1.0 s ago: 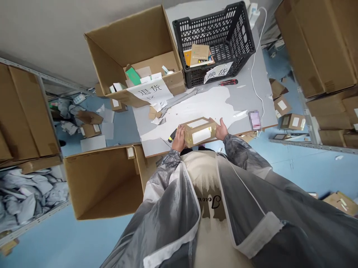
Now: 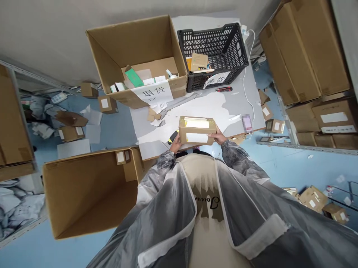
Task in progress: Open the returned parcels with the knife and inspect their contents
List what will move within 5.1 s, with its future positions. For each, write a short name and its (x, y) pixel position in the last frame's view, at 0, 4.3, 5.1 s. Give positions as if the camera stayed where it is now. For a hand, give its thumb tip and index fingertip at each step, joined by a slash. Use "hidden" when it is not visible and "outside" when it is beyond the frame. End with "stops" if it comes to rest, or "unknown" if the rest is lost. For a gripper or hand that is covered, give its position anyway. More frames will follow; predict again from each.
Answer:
left hand: (185, 141)/(182, 130) (187, 129)/(183, 128) (204, 141)/(191, 123)
right hand: (207, 135)/(207, 121) (212, 130)/(211, 127) (210, 127)/(210, 126)

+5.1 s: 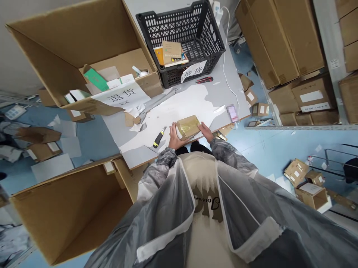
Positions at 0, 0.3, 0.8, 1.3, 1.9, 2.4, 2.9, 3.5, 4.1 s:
small taped cardboard parcel with white labels: (189, 127) (184, 131) (181, 131) (183, 133) (183, 130) (187, 131) (186, 132) (189, 128) (184, 123)
yellow and black utility knife: (159, 138) (159, 138) (159, 138) (159, 138) (159, 138) (159, 138) (159, 138) (159, 137) (172, 125)
left hand: (191, 139)/(175, 121) (189, 140)/(172, 125) (189, 136)/(176, 119) (184, 142)/(168, 128) (197, 137)/(190, 118) (193, 140)/(183, 120) (180, 139)/(171, 127) (164, 134)/(161, 137) (177, 123)/(172, 129)
right hand: (195, 123)/(197, 122) (192, 128)/(191, 127) (184, 130)/(182, 128) (193, 124)/(193, 124) (195, 123)/(194, 126) (195, 124)/(196, 122) (194, 124)/(192, 123) (198, 123)/(194, 123) (194, 116)/(189, 115)

